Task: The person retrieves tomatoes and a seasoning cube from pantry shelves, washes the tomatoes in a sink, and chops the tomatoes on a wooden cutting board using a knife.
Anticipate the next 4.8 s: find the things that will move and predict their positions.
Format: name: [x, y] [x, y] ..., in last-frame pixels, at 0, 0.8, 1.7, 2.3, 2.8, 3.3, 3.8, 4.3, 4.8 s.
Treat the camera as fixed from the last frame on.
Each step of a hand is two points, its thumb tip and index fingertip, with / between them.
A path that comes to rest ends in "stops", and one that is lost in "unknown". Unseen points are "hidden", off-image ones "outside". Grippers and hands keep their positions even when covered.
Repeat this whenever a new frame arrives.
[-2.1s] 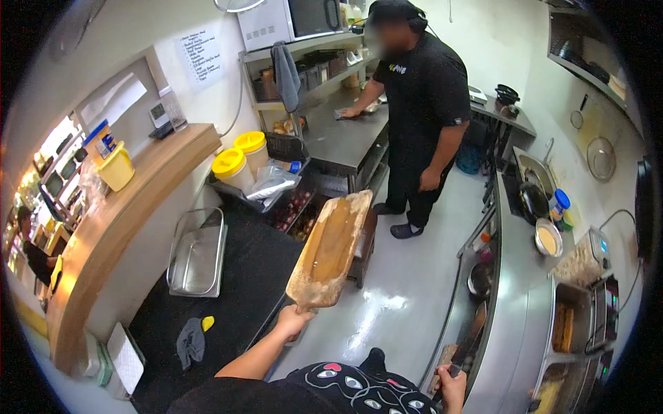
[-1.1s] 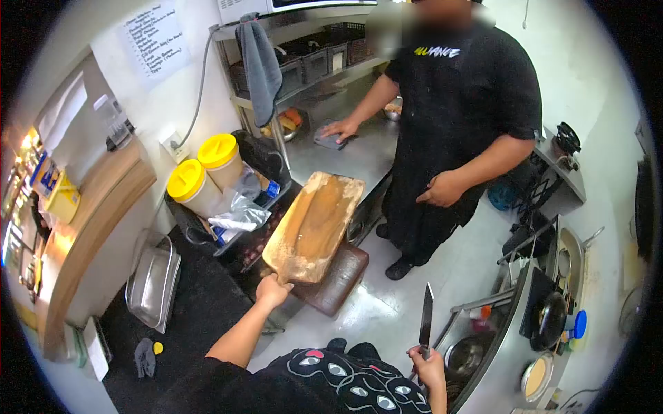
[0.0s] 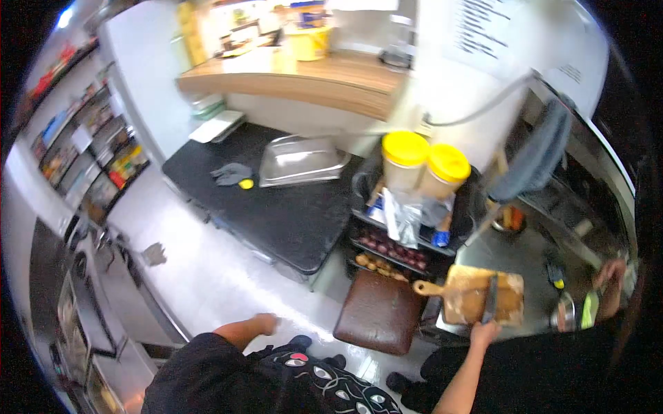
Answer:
kitchen knife with dark handle: [490, 300] [472, 296] stops
left hand: [270, 330]/[273, 327] [196, 320]/[196, 323] [159, 296]/[158, 299] [147, 274]/[148, 278] [152, 235]/[152, 237] [156, 169]/[155, 167] [184, 77]/[182, 69] [207, 65]/[207, 58] [212, 65]/[213, 59]
right hand: [478, 324]/[488, 321] [374, 289]/[391, 292] [216, 80]/[213, 66] [229, 77]/[232, 67] [233, 78]/[234, 68] [225, 80]/[228, 69] [219, 69]/[225, 69] [229, 61]/[240, 57] [237, 63]/[248, 64]

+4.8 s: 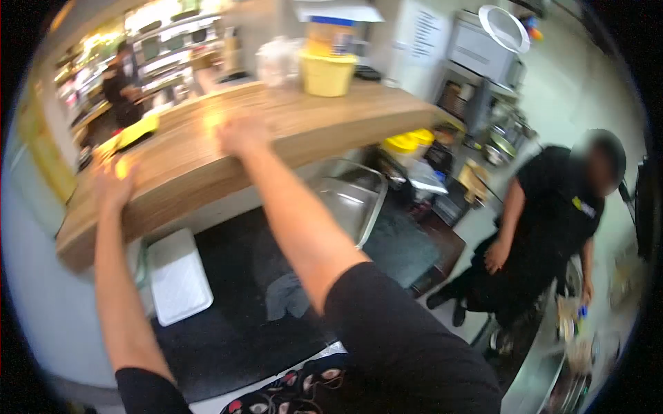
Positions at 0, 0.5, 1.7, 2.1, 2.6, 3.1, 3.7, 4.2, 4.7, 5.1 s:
left hand: [135, 165]/[118, 157] [136, 167]/[116, 160] [134, 169]/[118, 166] [133, 169]/[118, 168] [131, 170]/[117, 168] [131, 169]/[119, 169] [133, 169]/[119, 170] [120, 162]/[103, 162] [130, 169]/[108, 164] [131, 170]/[110, 168]

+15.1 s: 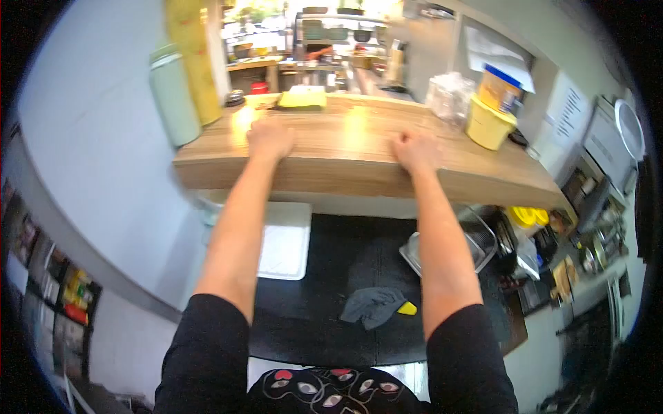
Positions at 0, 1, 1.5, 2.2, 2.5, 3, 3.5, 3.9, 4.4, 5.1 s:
pair of red tomatoes: hidden hidden hidden hidden hidden hidden [307, 109] hidden hidden [258, 181]
left hand: [289, 131]/[272, 130] [283, 127]/[270, 125] [290, 130]/[267, 104] [286, 123]/[267, 101] [286, 101]/[280, 86] [340, 90]/[333, 86] [319, 74]/[311, 77] [322, 123]/[310, 114] [306, 114]/[304, 108] [268, 184]/[254, 156]
right hand: [400, 139]/[404, 139] [399, 139]/[407, 138] [386, 135]/[394, 141] [398, 136]/[406, 140] stops

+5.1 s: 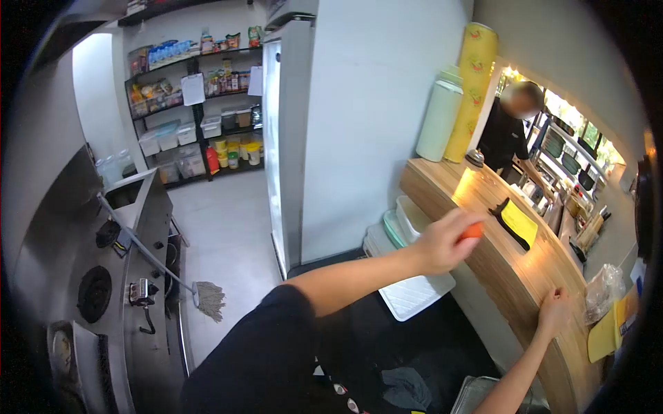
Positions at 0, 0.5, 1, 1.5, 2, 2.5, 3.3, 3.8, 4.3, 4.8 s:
pair of red tomatoes: [471, 231] [173, 238] [141, 213] [144, 188] [152, 177] [156, 146] [176, 119] [177, 112] [196, 92] [188, 100]
left hand: [474, 239]/[483, 215] [164, 224]/[172, 223] [133, 204]/[140, 203] [133, 183]/[141, 180] [145, 171]/[148, 172] [150, 141]/[154, 143] [169, 116]/[173, 115] [172, 107]/[173, 109] [193, 90]/[193, 90] [184, 98]/[183, 98]
right hand: [556, 289]/[558, 295] [555, 300]/[565, 296] [306, 219]/[307, 206] [246, 171]/[245, 165] [239, 157]/[237, 152] [230, 125]/[229, 123] [249, 108]/[249, 106] [243, 92]/[243, 90] [244, 71]/[244, 66] [217, 47]/[215, 44]

